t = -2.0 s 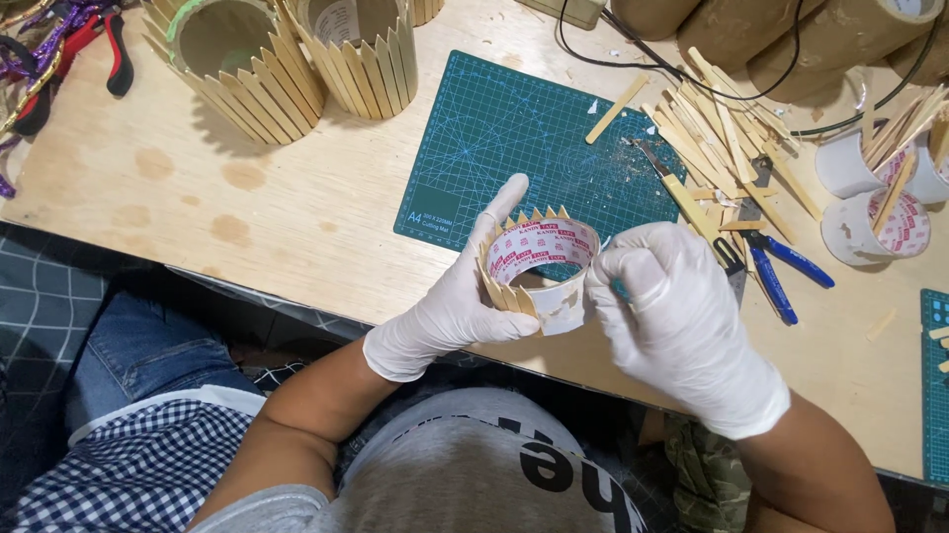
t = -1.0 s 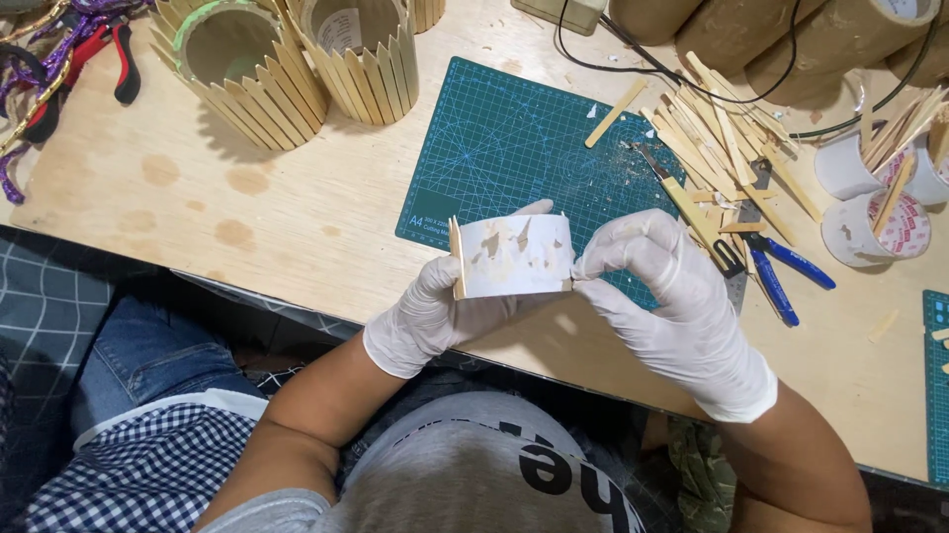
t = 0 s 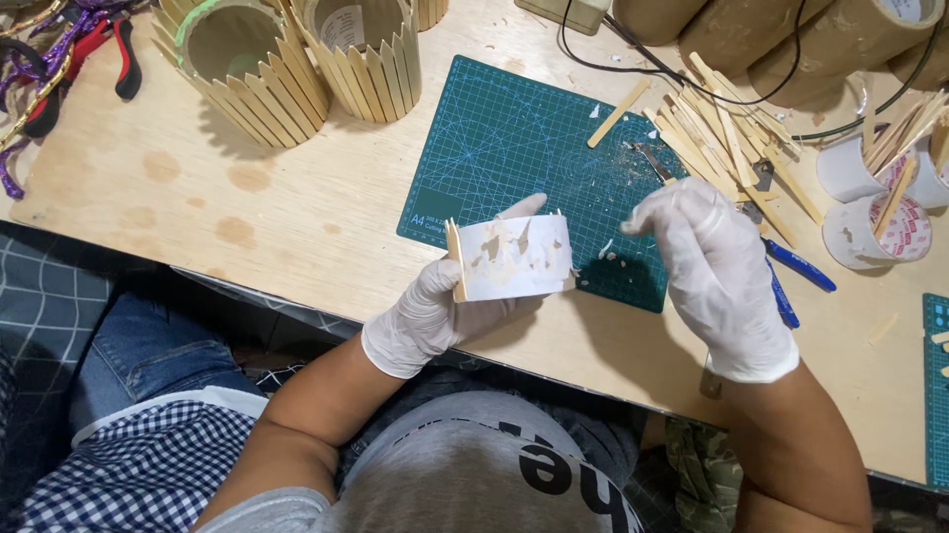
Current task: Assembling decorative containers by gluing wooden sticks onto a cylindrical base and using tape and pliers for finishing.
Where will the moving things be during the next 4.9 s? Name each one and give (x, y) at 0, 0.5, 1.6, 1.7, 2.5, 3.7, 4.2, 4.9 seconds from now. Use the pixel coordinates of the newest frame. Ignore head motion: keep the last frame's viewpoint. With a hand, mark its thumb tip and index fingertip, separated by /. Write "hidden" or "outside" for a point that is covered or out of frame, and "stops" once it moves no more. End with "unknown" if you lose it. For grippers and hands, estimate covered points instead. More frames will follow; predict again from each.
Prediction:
white tape core partly covered with wooden sticks: (510, 258) (520, 272) (522, 272) (523, 269) (512, 124) outside (703, 5) (701, 58)
left hand: (454, 274)/(541, 202) (462, 282)/(558, 206) (463, 273)/(591, 251) (462, 270)/(588, 251) (474, 143)/(545, 101) outside (658, 17)/outside (647, 63)/outside
right hand: (651, 222)/(625, 238) (596, 268)/(598, 274) (610, 226)/(608, 231) (612, 220)/(610, 225) (726, 129)/(723, 123) (733, 188)/(805, 23) (822, 60)/(875, 21) (842, 87)/(856, 84)

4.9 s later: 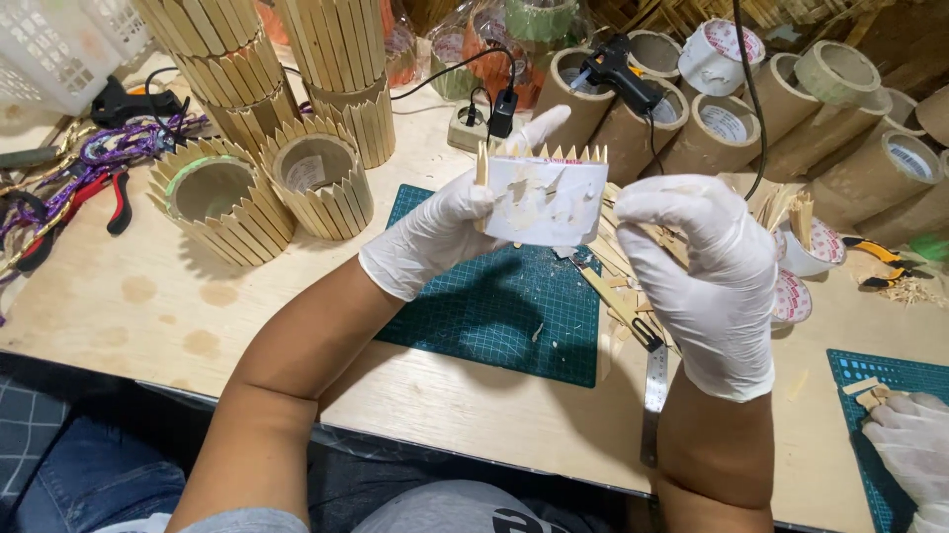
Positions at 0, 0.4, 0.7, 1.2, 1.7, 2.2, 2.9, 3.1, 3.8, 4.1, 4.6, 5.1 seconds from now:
white tape core partly covered with wooden sticks: (541, 197) (534, 191) (538, 196) (500, 268) (489, 253) (491, 250) (493, 248) (494, 248) (492, 250) (492, 247) stops
black hot glue gun with orange trigger: (618, 74) (618, 74) (618, 74) (618, 74) (618, 74) (625, 41) (571, 283) (576, 272) (594, 269) (596, 269) (564, 287) (558, 286)
left hand: (490, 207)/(565, 116) (468, 186)/(578, 136) (483, 199)/(571, 122) (491, 288)/(502, 212) (485, 259)/(484, 203) (473, 244)/(475, 203) (484, 249)/(483, 206) (482, 248)/(481, 207) (481, 250)/(481, 206) (480, 248)/(482, 203) (473, 250)/(467, 199) (490, 255)/(473, 192)
right hand: (619, 215)/(620, 213) (652, 224)/(655, 222) (804, 233)/(813, 243) (660, 235)/(653, 224) (645, 77)/(668, 61) (639, 77)/(658, 37) (544, 323)/(543, 301) (555, 313)/(554, 284) (569, 309)/(556, 288) (578, 303)/(555, 288) (545, 319)/(536, 321) (531, 322)/(529, 321)

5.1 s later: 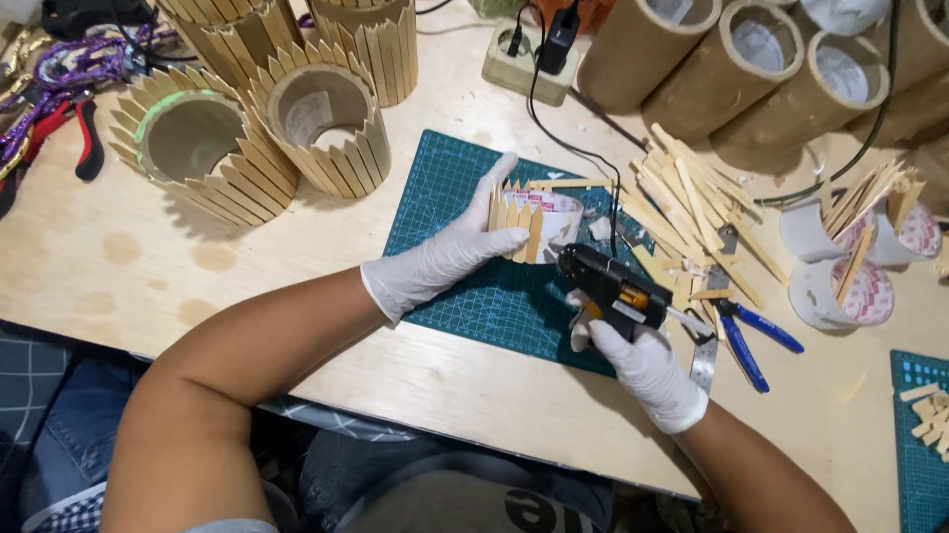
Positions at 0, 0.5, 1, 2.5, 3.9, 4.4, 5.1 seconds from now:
left hand: (536, 248)/(516, 159) (533, 267)/(515, 168) stops
right hand: (573, 323)/(569, 317) (601, 318)/(581, 315) (598, 320)/(579, 303) (593, 316)/(581, 314) (597, 319)/(582, 312) (595, 317)/(580, 315) (587, 314)/(583, 302)

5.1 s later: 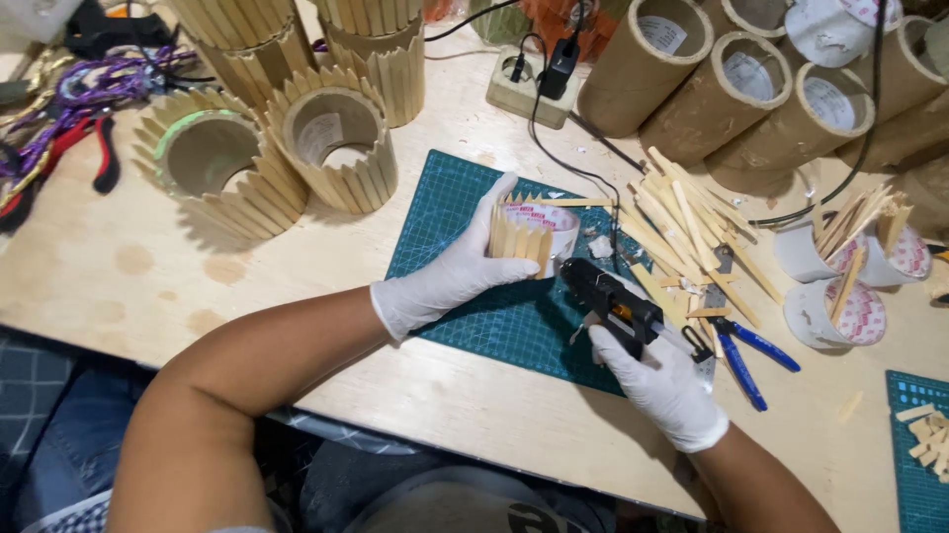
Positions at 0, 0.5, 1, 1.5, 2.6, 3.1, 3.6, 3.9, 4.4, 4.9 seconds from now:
white tape core partly covered with wooden sticks: (534, 238) (533, 234) (534, 234) (561, 244) (527, 224) (538, 236) (542, 247) stops
black hot glue gun with orange trigger: (611, 303) (716, 199) (693, 11) hidden (704, 51) stops
short pointed wooden stick: hidden hidden hidden hidden hidden (584, 265) (566, 261) stops
left hand: (541, 278)/(514, 179) (532, 257)/(508, 177) (533, 259)/(513, 174) (552, 273)/(544, 187) (520, 253)/(511, 161) (528, 257)/(526, 185) (545, 282)/(534, 191) stops
right hand: (595, 324)/(591, 312) (685, 223)/(723, 151) (678, 35)/outside outside (806, 326)/(835, 268) (577, 299)/(589, 217) (544, 299)/(563, 210) (545, 295)/(560, 213) (547, 289)/(557, 216) (547, 286)/(558, 217)

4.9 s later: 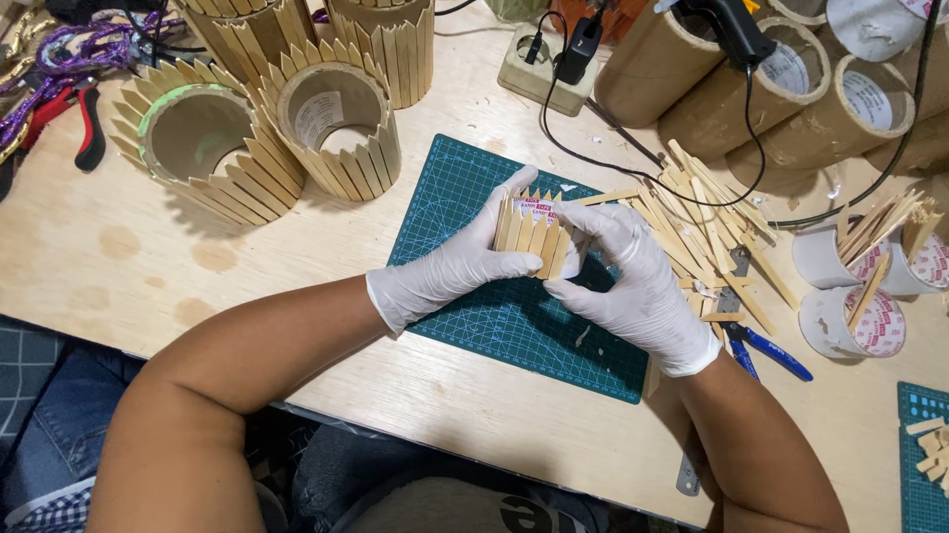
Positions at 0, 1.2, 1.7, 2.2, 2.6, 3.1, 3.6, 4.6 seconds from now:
short pointed wooden stick: (559, 253) (558, 253) (558, 252) (559, 251) (556, 250) (542, 239) (543, 239) (545, 248)
left hand: (545, 277)/(532, 172) (545, 279)/(532, 171) (548, 281)/(534, 174) (546, 279)/(532, 172) (544, 276)/(535, 170) (542, 281)/(528, 173) (547, 277)/(530, 172) (545, 252)/(526, 172)
right hand: (545, 277)/(561, 204) (536, 279)/(560, 204) (533, 279)/(558, 204) (533, 278)/(557, 205) (549, 276)/(587, 178) (547, 269)/(572, 196) (534, 283)/(565, 199) (531, 273)/(555, 203)

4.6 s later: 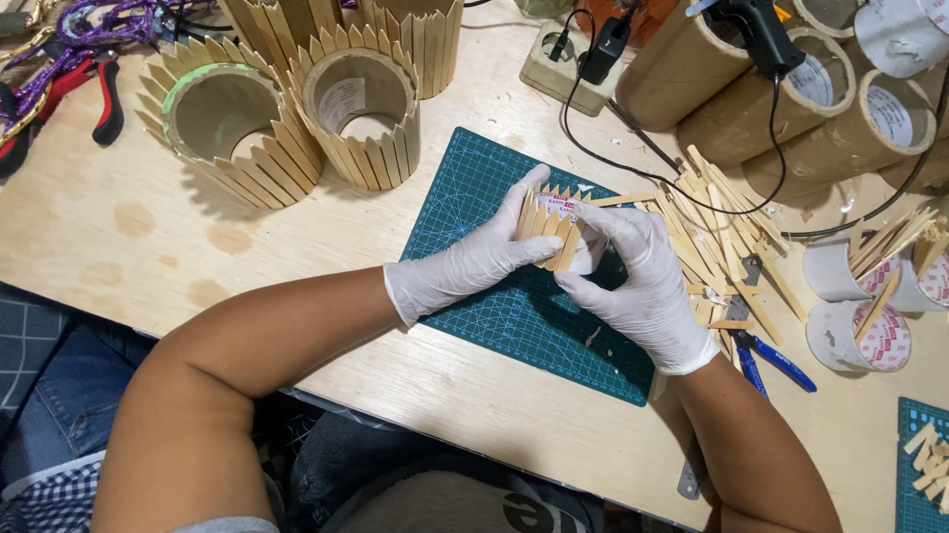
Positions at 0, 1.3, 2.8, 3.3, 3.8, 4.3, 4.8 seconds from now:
black hot glue gun with orange trigger: (759, 30) (759, 30) outside outside (699, 297) (679, 308) (652, 312)
left hand: (564, 251)/(548, 170) (567, 255)/(550, 175) (572, 266)/(548, 166) (577, 272)/(556, 170) (572, 279)/(554, 173) (569, 285)/(553, 172) (567, 287)/(554, 177)
right hand: (551, 271)/(580, 203) (556, 272)/(583, 203) (746, 19)/outside (871, 38)/(875, 10) (691, 334)/(648, 291) (632, 322)/(613, 346) (617, 330)/(600, 330)

